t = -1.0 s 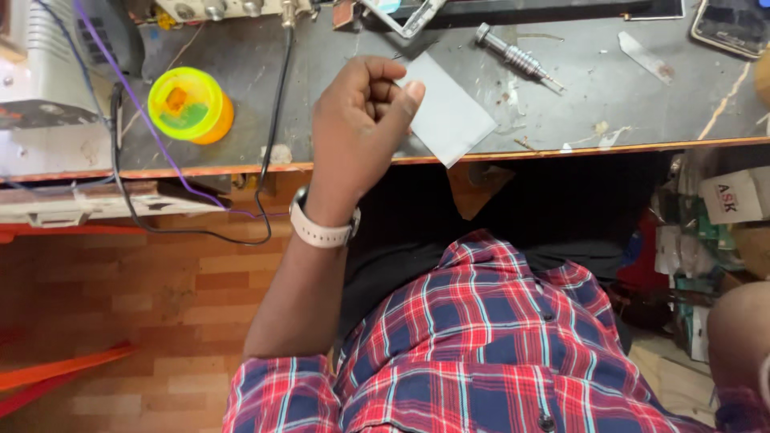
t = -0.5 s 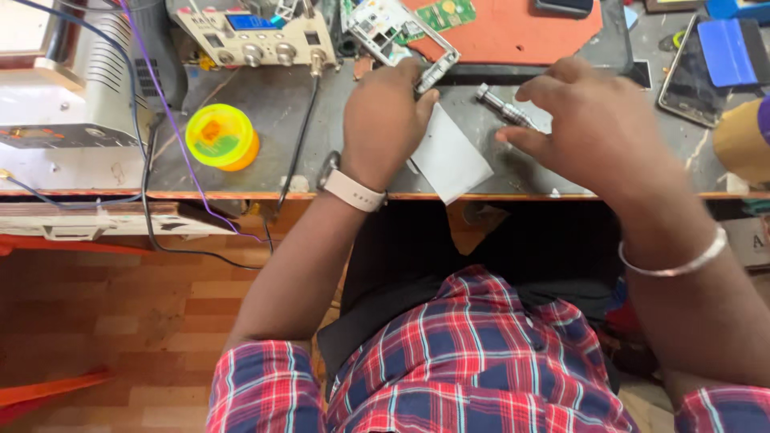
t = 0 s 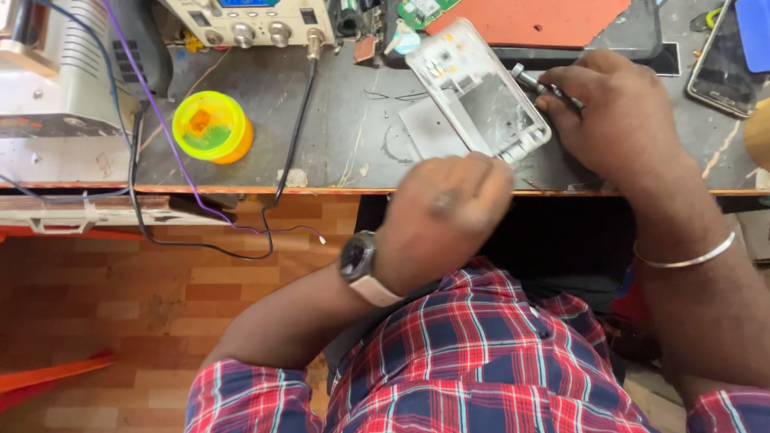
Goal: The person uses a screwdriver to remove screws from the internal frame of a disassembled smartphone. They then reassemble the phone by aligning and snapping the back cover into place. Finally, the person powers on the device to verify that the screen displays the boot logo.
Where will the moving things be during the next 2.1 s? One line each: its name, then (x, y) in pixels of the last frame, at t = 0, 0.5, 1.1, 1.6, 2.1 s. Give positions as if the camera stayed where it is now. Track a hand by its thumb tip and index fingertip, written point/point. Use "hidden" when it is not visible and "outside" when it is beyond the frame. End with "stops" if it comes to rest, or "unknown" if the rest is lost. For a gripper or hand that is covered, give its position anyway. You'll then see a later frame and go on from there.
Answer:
silver smartphone internal frame: (478, 94) (474, 116) stops
left hand: (488, 187)/(489, 179) (568, 212)/(543, 187) outside (152, 322)/(42, 240) (406, 260)/(385, 223)
right hand: (544, 103)/(550, 86) (559, 102)/(577, 82) (570, 101)/(586, 88) (544, 105)/(564, 87) outside

